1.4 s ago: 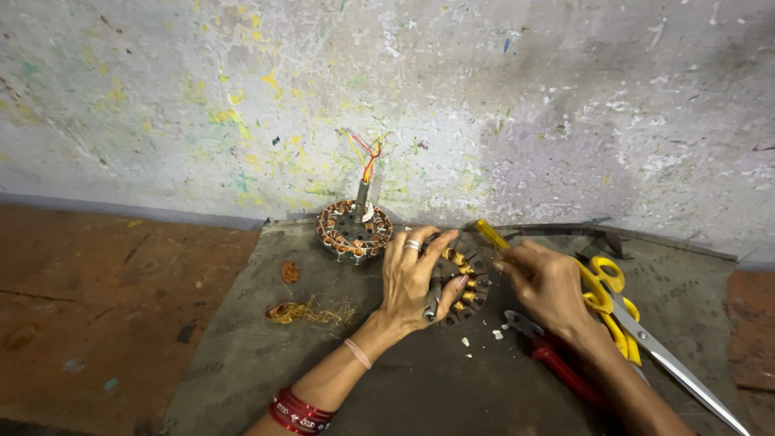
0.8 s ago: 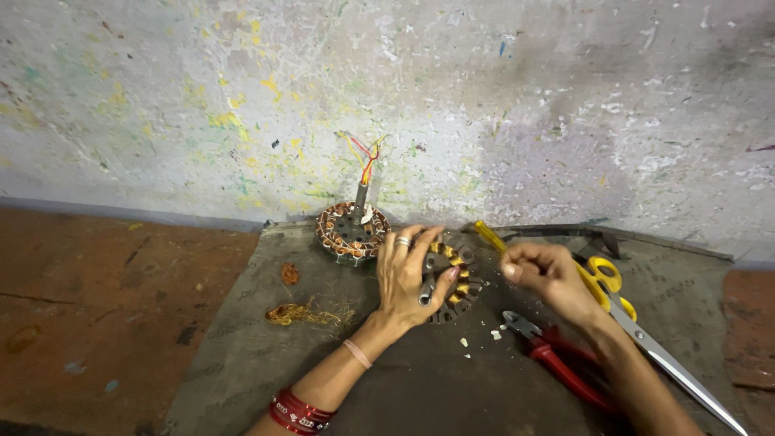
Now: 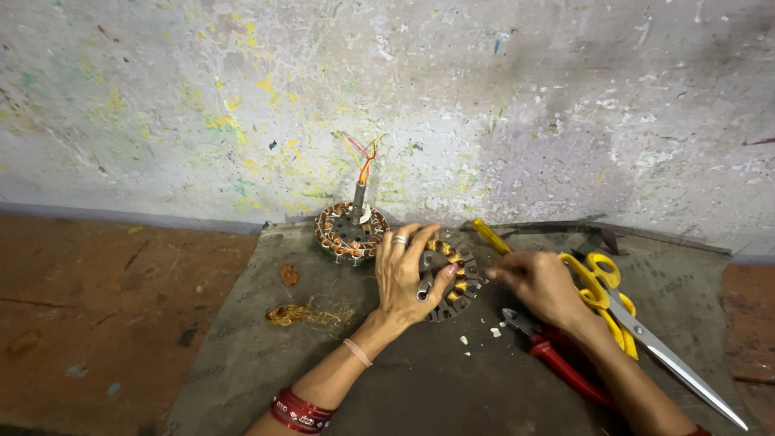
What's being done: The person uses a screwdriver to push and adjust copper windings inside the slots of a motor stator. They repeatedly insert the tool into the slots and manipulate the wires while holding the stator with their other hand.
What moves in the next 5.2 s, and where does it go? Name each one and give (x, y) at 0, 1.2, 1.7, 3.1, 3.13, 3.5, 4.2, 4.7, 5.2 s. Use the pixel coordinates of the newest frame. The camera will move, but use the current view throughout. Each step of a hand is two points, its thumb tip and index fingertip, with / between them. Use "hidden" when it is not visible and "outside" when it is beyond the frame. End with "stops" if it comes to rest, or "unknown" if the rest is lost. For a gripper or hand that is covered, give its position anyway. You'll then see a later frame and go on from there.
thin copper wire strand: (488, 276) (504, 253) (482, 281) (495, 282) (496, 277) (507, 260) (510, 254) (512, 259) (486, 281)
right hand: (496, 276)/(496, 269) (507, 251)/(491, 255) (488, 286)/(490, 277) (505, 287)/(506, 290) (506, 281)/(505, 284) (515, 259)/(508, 276) (517, 254)/(511, 249) (522, 257)/(506, 267) (492, 284)/(488, 279)

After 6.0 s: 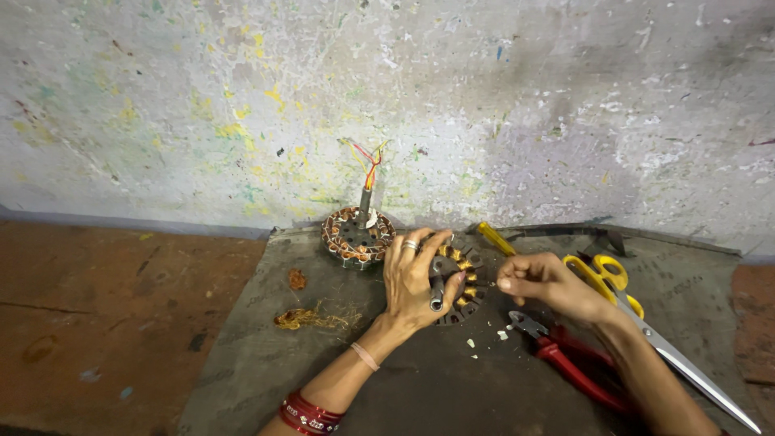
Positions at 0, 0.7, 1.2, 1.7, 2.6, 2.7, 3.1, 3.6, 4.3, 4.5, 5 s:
thin copper wire strand: (495, 285) (487, 301) (505, 255) (491, 294) (512, 285) (512, 286) (524, 276) (534, 275) (534, 259) (545, 247) (488, 288)
right hand: (501, 285)/(501, 295) (490, 302)/(491, 314) (510, 252)/(503, 259) (491, 295)/(490, 305) (526, 257)/(527, 236) (533, 252)/(530, 233) (530, 270)/(527, 241) (549, 261)/(544, 245) (546, 266)/(541, 253) (556, 244)/(538, 234) (495, 292)/(495, 283)

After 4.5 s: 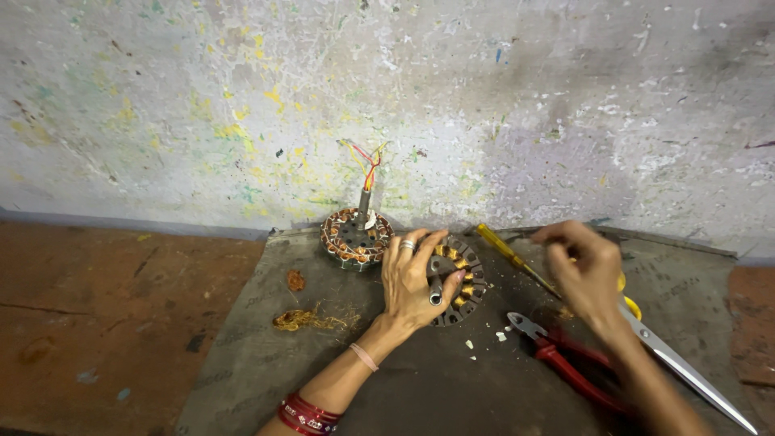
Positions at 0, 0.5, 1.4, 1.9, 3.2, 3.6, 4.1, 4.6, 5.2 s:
thin copper wire strand: (545, 249) (488, 289) (509, 263) (521, 269) (499, 270) (497, 280) (496, 278) (495, 277) (507, 265)
right hand: (556, 246)/(538, 236) (495, 294)/(495, 285) (515, 262)/(513, 259) (528, 269)/(523, 276) (507, 274)/(504, 272) (500, 278)/(498, 286) (505, 285)/(500, 273) (507, 280)/(504, 267) (515, 262)/(510, 260)

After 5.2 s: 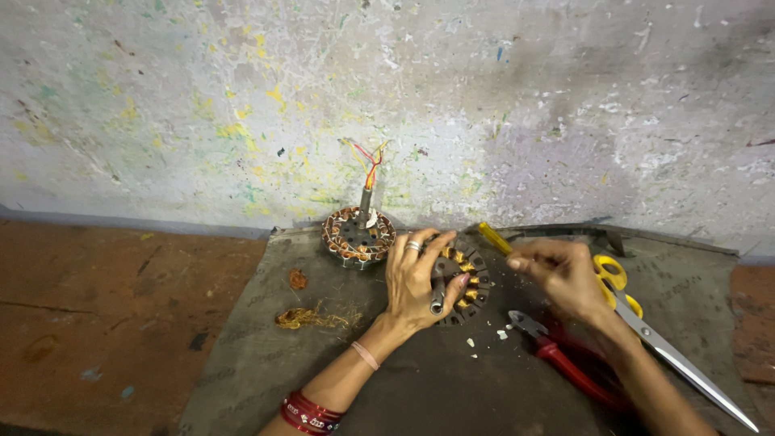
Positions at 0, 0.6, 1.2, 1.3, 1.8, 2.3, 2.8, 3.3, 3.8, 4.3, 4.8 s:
thin copper wire strand: (507, 264) (490, 281) (486, 295) (484, 296) (494, 284) (509, 265) (511, 277) (497, 274) (505, 264) (499, 267) (520, 264)
left hand: (465, 275)/(449, 234) (466, 274)/(450, 233) (463, 274)/(450, 233) (463, 274)/(450, 233) (469, 277)/(454, 235) (467, 277)/(453, 235) (464, 274)/(449, 232) (465, 274)/(450, 233) (471, 282)/(460, 238) (477, 297)/(471, 251) (458, 270)/(440, 231)
right hand: (515, 260)/(511, 259) (490, 283)/(493, 286) (490, 300)/(491, 300) (489, 300)/(487, 300) (503, 286)/(501, 280) (514, 266)/(509, 265) (517, 278)/(507, 286) (508, 277)/(505, 273) (511, 264)/(506, 261) (507, 268)/(503, 263) (524, 263)/(517, 267)

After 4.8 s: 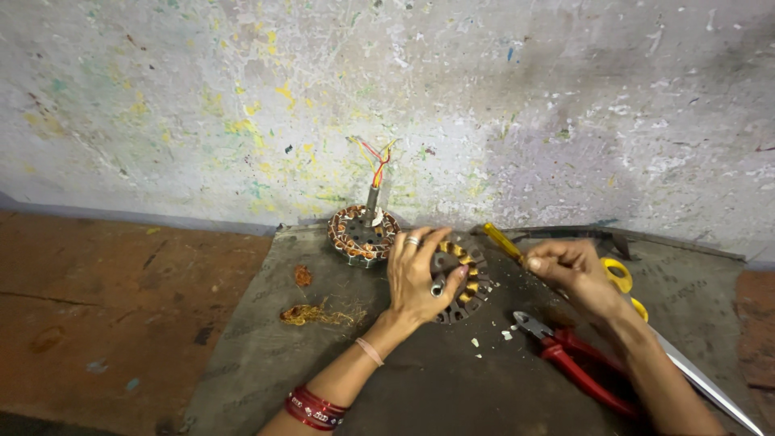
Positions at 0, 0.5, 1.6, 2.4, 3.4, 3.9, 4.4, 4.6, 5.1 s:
thin copper wire strand: (524, 264) (551, 249) (498, 277) (501, 274) (492, 281) (493, 286) (495, 289) (498, 286) (495, 292)
right hand: (529, 263)/(521, 267) (565, 244)/(554, 231) (507, 278)/(503, 267) (506, 274)/(504, 279) (493, 282)/(495, 286) (500, 287)/(501, 286) (503, 293)/(503, 291) (505, 289)/(509, 287) (502, 296)/(507, 297)

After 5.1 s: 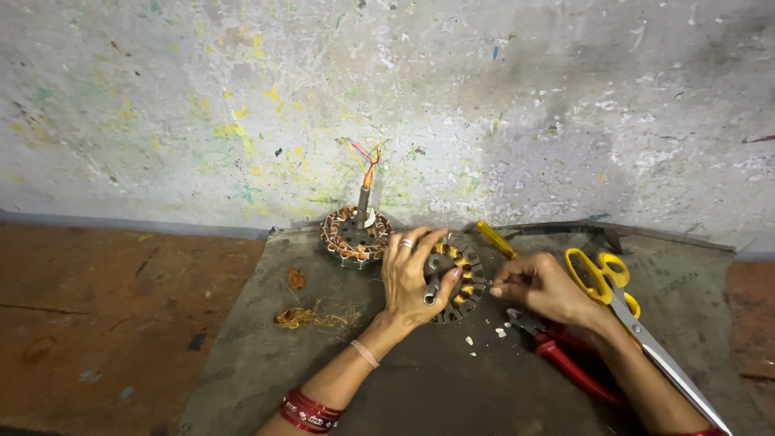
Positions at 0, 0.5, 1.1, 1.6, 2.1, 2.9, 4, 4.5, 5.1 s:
thin copper wire strand: (489, 289) (503, 259) (522, 257) (486, 288) (477, 297) (493, 284) (509, 262) (532, 302) (571, 214)
large yellow-handled scissors: (636, 328) (636, 328) (636, 328) (636, 328) (636, 328) (636, 328) (636, 328) (632, 329) (616, 314)
left hand: (457, 269)/(442, 233) (469, 282)/(458, 240) (460, 271)/(444, 233) (460, 272)/(445, 233) (460, 272)/(446, 233) (459, 272)/(445, 233) (453, 264)/(432, 227) stops
right hand: (497, 294)/(501, 294) (516, 259)/(514, 254) (525, 256)/(523, 259) (488, 295)/(490, 286) (483, 301)/(484, 302) (503, 287)/(502, 280) (541, 262)/(542, 255) (539, 324)/(523, 299) (576, 207)/(572, 199)

